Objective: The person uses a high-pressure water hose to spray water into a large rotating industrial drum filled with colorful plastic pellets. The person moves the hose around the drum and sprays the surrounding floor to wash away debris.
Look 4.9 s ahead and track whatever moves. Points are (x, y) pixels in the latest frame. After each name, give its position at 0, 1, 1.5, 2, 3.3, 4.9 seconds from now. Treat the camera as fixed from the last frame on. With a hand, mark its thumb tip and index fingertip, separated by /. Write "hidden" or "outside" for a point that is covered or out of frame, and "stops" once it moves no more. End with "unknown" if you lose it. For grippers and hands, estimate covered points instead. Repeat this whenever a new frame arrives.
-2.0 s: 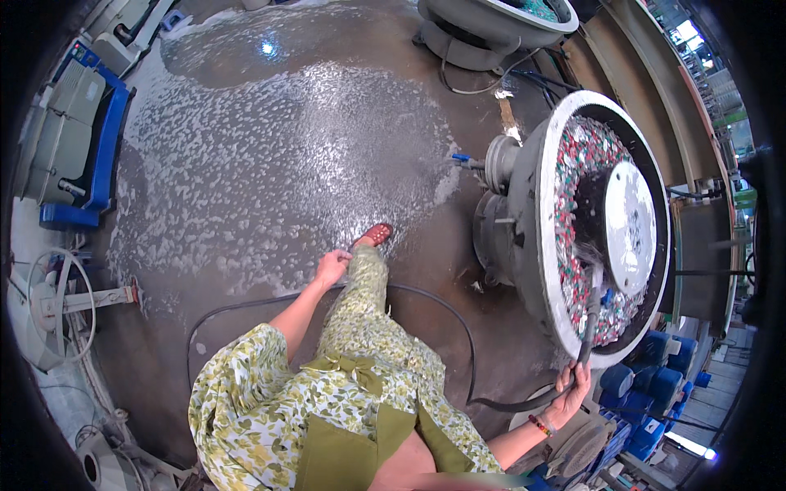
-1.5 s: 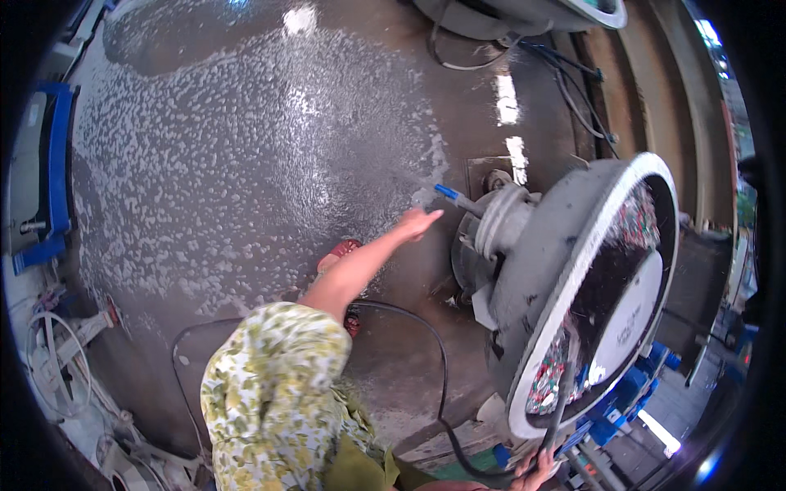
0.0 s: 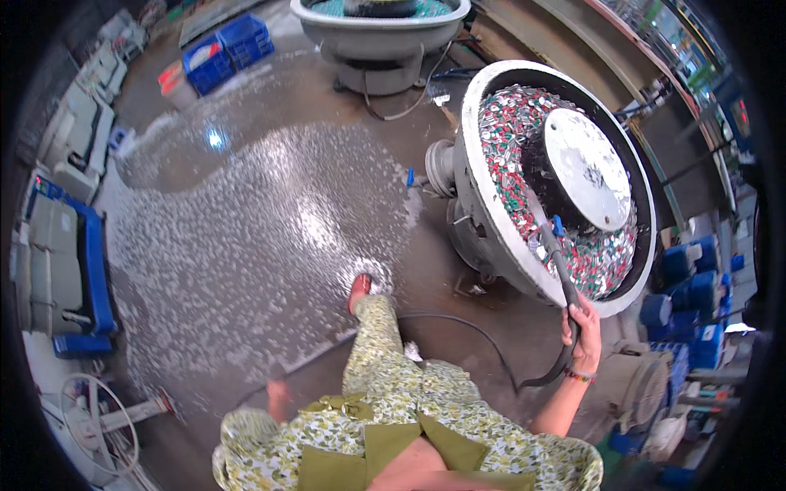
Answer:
black water hose with blue-valve nozzle: (566, 280) (560, 349) (575, 342) (579, 364) (570, 401) (565, 424)
left hand: (288, 389)/(282, 391) (333, 443)/(329, 443) (467, 419)/(466, 399) (565, 400)/(560, 400) (565, 420)/(563, 419) (558, 444)/(556, 442)
right hand: (573, 307)/(572, 287) (558, 355)/(558, 342) (576, 341)/(574, 339) (578, 376)/(573, 358) (555, 388)/(553, 379) (547, 446)/(545, 440)

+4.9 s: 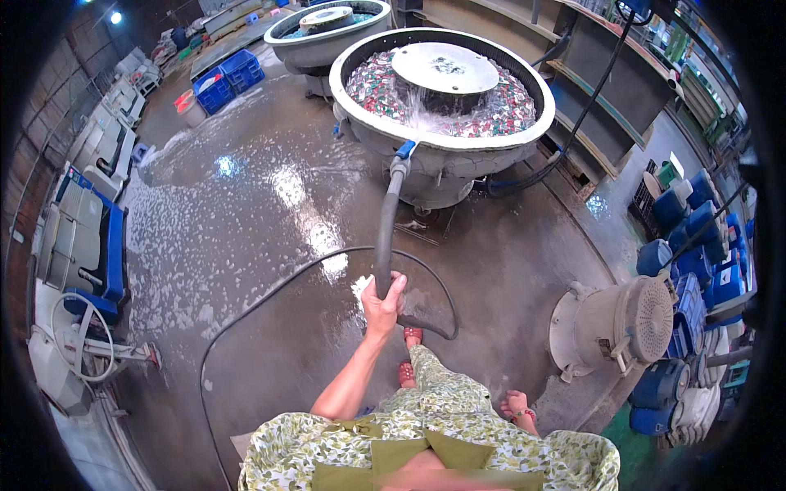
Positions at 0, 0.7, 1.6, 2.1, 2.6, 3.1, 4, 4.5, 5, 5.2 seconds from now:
black water hose with blue-valve nozzle: (386, 227) (529, 242) (621, 199) (617, 147) (605, 107) (594, 96) (584, 161) (576, 181) (575, 203) (574, 201)
left hand: (401, 278)/(399, 278) (538, 281)/(532, 283) (627, 231)/(620, 226) (628, 178)/(622, 174) (617, 138)/(613, 132) (607, 123)/(602, 120) (595, 173)/(590, 176) (591, 197)/(586, 197) (593, 224)/(589, 224) (592, 225)/(589, 224)
right hand: (508, 397)/(506, 391) (540, 403)/(536, 398) (596, 377)/(593, 369) (644, 291)/(649, 280) (650, 218)/(650, 210) (638, 205)/(636, 195) (614, 231)/(608, 224) (601, 246)/(594, 238) (594, 257)/(588, 246) (601, 267)/(597, 255)

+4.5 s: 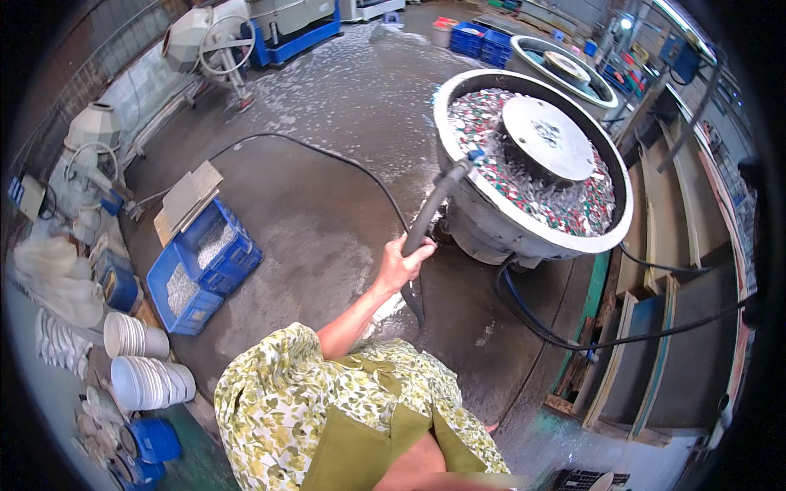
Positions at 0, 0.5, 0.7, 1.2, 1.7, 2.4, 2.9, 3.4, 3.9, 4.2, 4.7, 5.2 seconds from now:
black water hose with blue-valve nozzle: (429, 211) (386, 199) (389, 198) (384, 195) (388, 196) (382, 193) (378, 193) (379, 198) (378, 198) (384, 194) (386, 192) (391, 194)
left hand: (430, 248)/(429, 245) (383, 245)/(384, 243) (383, 244)/(384, 243) (377, 239)/(379, 237) (379, 244)/(381, 241) (375, 235)/(378, 234) (373, 233)/(376, 232) (375, 238)/(378, 236) stops
right hand: (469, 413)/(479, 404) (447, 402)/(461, 392) (439, 416)/(456, 409) (435, 423)/(455, 423) (433, 415)/(448, 420) (424, 429)/(441, 426) (432, 419)/(449, 414) (424, 428)/(439, 424) (423, 426)/(442, 420) (422, 427)/(442, 421) (416, 425)/(435, 420) (416, 427)/(431, 426)

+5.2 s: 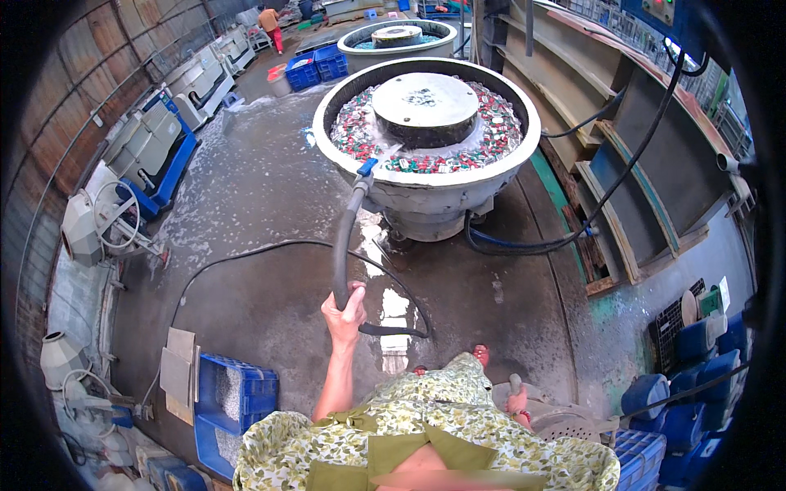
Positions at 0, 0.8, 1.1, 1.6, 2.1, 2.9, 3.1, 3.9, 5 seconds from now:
black water hose with blue-valve nozzle: (343, 243) (364, 224) (369, 229) (372, 236) (373, 242) (425, 237) (394, 233) (420, 230) (340, 219)
left hand: (358, 290)/(360, 287) (385, 275)/(385, 273) (394, 271)/(392, 268) (399, 273)/(397, 271) (405, 280)/(403, 278) (446, 278)/(444, 276) (423, 270)/(420, 268) (445, 267)/(442, 267) (354, 250)/(363, 246)
right hand: (510, 398)/(521, 387) (516, 324)/(520, 308) (527, 334)/(529, 318) (536, 340)/(540, 327) (535, 332)/(535, 317) (537, 334)/(538, 320) (537, 332)/(537, 319) (543, 323)/(543, 308) (393, 307)/(392, 293)

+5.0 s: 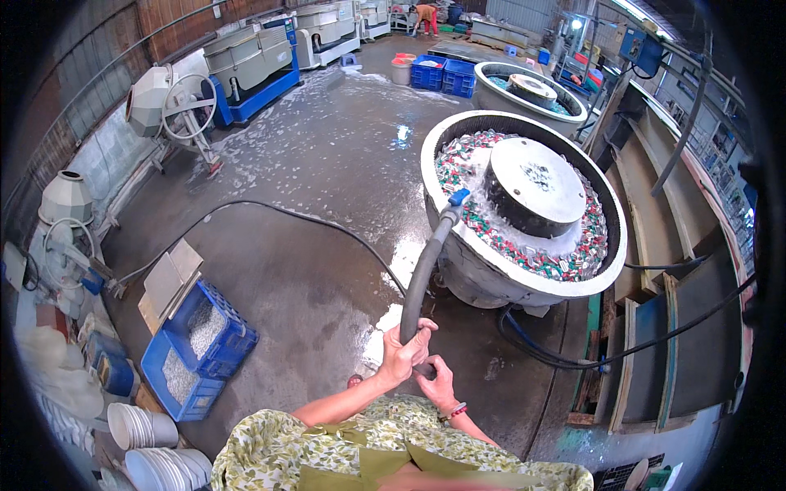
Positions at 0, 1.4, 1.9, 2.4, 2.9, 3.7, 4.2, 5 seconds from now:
black water hose with blue-valve nozzle: (421, 276) (388, 229) (382, 215) (358, 185) (341, 166) (363, 176) (349, 158) (323, 182)
left hand: (426, 330)/(434, 328) (387, 243)/(388, 231) (374, 224)/(377, 214) (337, 188)/(345, 183) (320, 166)/(322, 164) (348, 177)/(352, 173) (336, 158)/(338, 154) (321, 184)/(327, 187)
right hand: (416, 375)/(423, 363) (380, 333)/(383, 332) (374, 315)/(378, 317) (335, 276)/(338, 278) (317, 256)/(320, 260) (335, 263)/(337, 265) (339, 238)/(345, 244) (318, 221)/(326, 228)

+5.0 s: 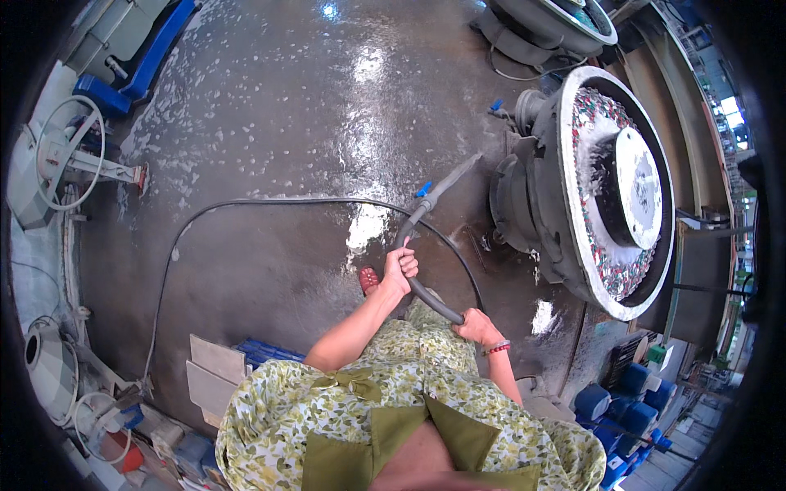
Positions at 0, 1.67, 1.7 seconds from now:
black water hose with blue-valve nozzle: (403, 236) (358, 246) (354, 247)
left hand: (410, 251)/(408, 237) (347, 229)/(348, 236) (339, 231)/(340, 239)
right hand: (455, 328)/(462, 325) (462, 259)/(461, 253) (463, 256)/(463, 250)

